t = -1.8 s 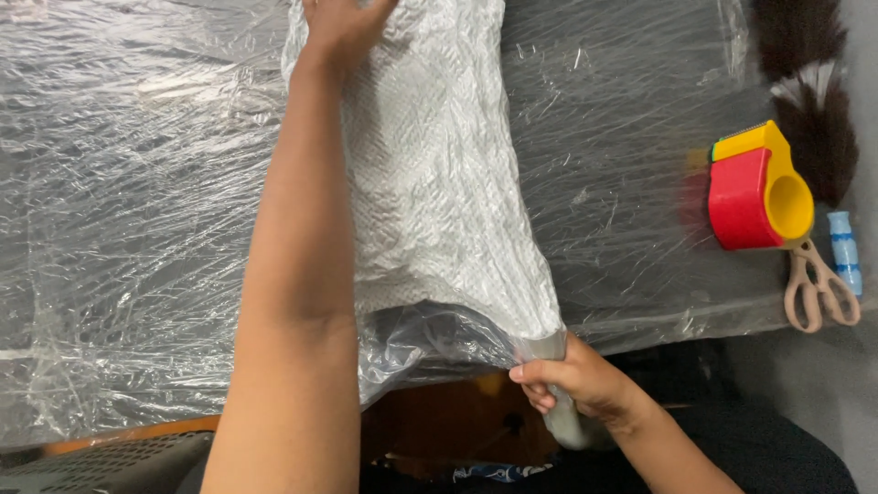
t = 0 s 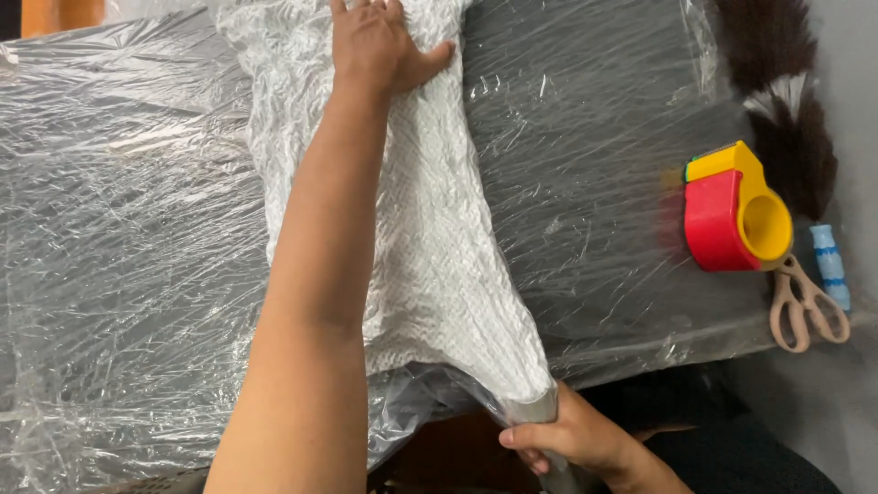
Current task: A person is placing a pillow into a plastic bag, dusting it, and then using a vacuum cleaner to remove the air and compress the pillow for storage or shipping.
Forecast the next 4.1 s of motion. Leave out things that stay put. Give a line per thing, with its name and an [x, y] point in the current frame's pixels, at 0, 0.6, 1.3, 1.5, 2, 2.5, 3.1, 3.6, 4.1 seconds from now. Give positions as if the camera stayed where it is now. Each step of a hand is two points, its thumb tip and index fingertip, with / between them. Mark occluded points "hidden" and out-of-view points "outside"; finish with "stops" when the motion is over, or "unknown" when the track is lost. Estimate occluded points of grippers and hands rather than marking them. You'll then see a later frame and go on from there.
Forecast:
white pillow in clear plastic bag: [381, 185] [382, 192] [374, 180] [374, 197] [374, 216] stops
left hand: [449, 44]/[389, 1] [453, 43]/[421, 4] [311, 15]/outside [297, 72]/[251, 44] [350, 203]/[295, 154] [465, 203]/[409, 141] stops
right hand: [511, 441]/[489, 406] [508, 440]/[490, 407] [508, 431]/[492, 401] [503, 433]/[496, 414] [505, 427]/[501, 410] [498, 418]/[513, 421] stops

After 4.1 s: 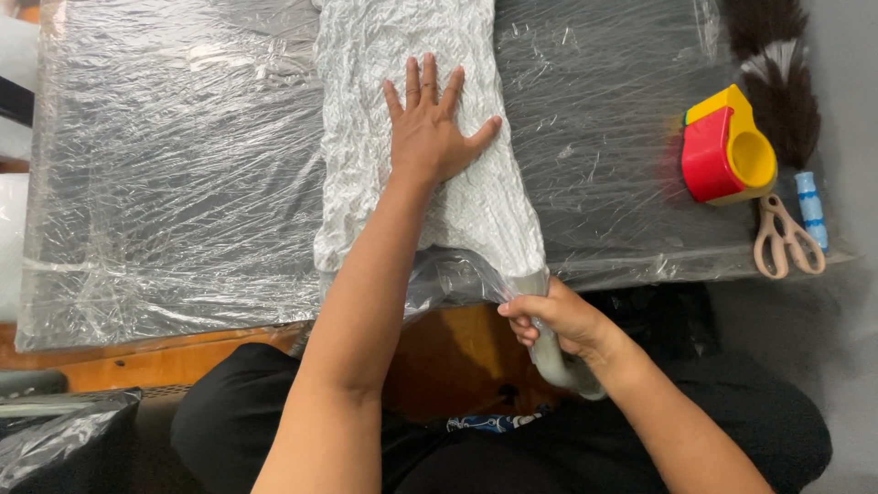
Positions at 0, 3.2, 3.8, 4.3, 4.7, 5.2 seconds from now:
white pillow in clear plastic bag: [417, 118] [425, 111] [430, 125] [419, 127] [413, 139] [412, 138]
vacuum hose with grey nozzle: [540, 329] [545, 325] [545, 332] [545, 337] [547, 348] [546, 350]
right hand: [506, 311]/[516, 311] [511, 314]/[501, 297] [511, 312]/[515, 306] [505, 310]/[526, 316] [501, 311]/[522, 321] [506, 287]/[509, 306]

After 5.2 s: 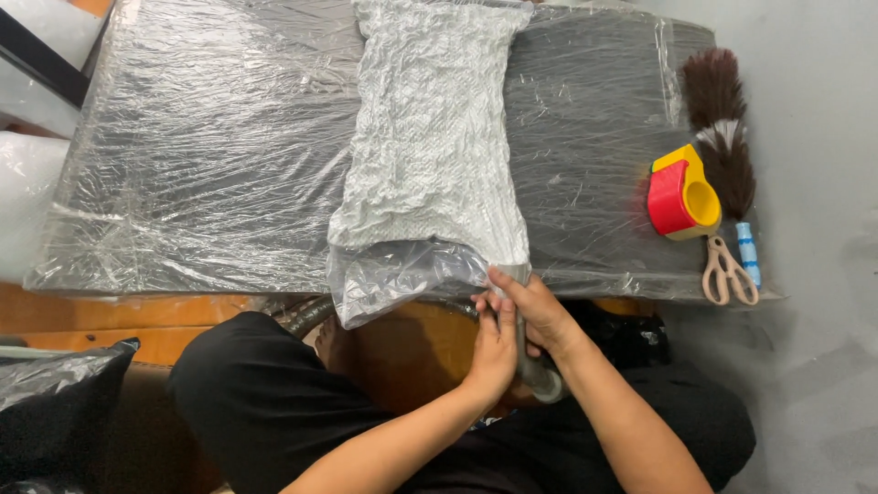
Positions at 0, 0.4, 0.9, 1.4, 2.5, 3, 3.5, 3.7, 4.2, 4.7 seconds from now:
vacuum hose with grey nozzle: [519, 329] [518, 331] [519, 337] [520, 334] [512, 335] [511, 336] [511, 339] [518, 347] [471, 332] [454, 350]
left hand: [510, 293]/[504, 301] [506, 295]/[505, 294] [506, 303]/[516, 302] [504, 301]/[502, 296] [520, 320]/[511, 327] [522, 327]/[512, 336] [524, 334]/[512, 339] [528, 350]/[516, 351] [469, 324]/[473, 328] [449, 355]/[458, 363]
right hand: [490, 268]/[490, 289] [485, 276]/[485, 289] [496, 290]/[473, 304] [489, 287]/[488, 304] [484, 281]/[493, 297] [482, 278]/[496, 298] [480, 270]/[491, 290] [490, 264]/[498, 279] [526, 259]/[541, 261] [556, 258]/[562, 252]

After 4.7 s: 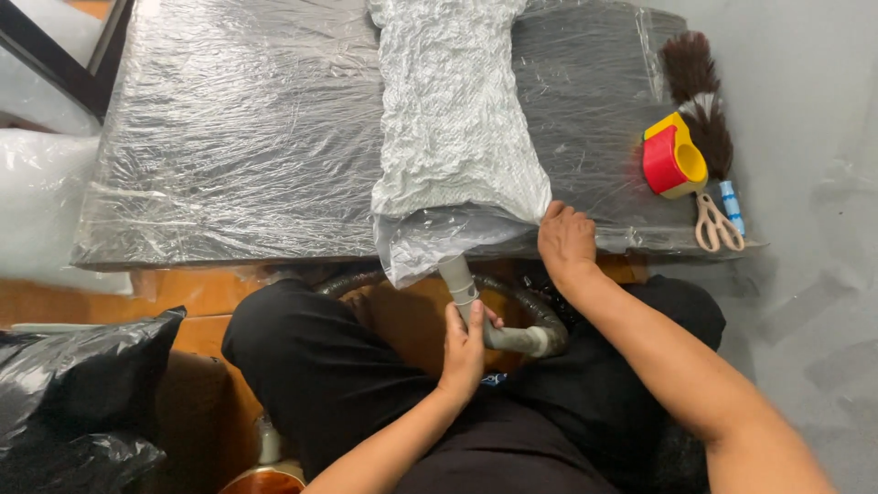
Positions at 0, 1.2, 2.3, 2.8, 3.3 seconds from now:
white pillow in clear plastic bag: [454, 113] [452, 111] [443, 108] [439, 127] [435, 144]
vacuum hose with grey nozzle: [469, 309] [348, 280] [219, 374] stops
left hand: [474, 299]/[481, 308] [448, 246]/[459, 245] [223, 472]/[231, 474] outside outside
right hand: [558, 218]/[563, 213] [548, 223]/[565, 193] [546, 190]/[552, 193] unknown

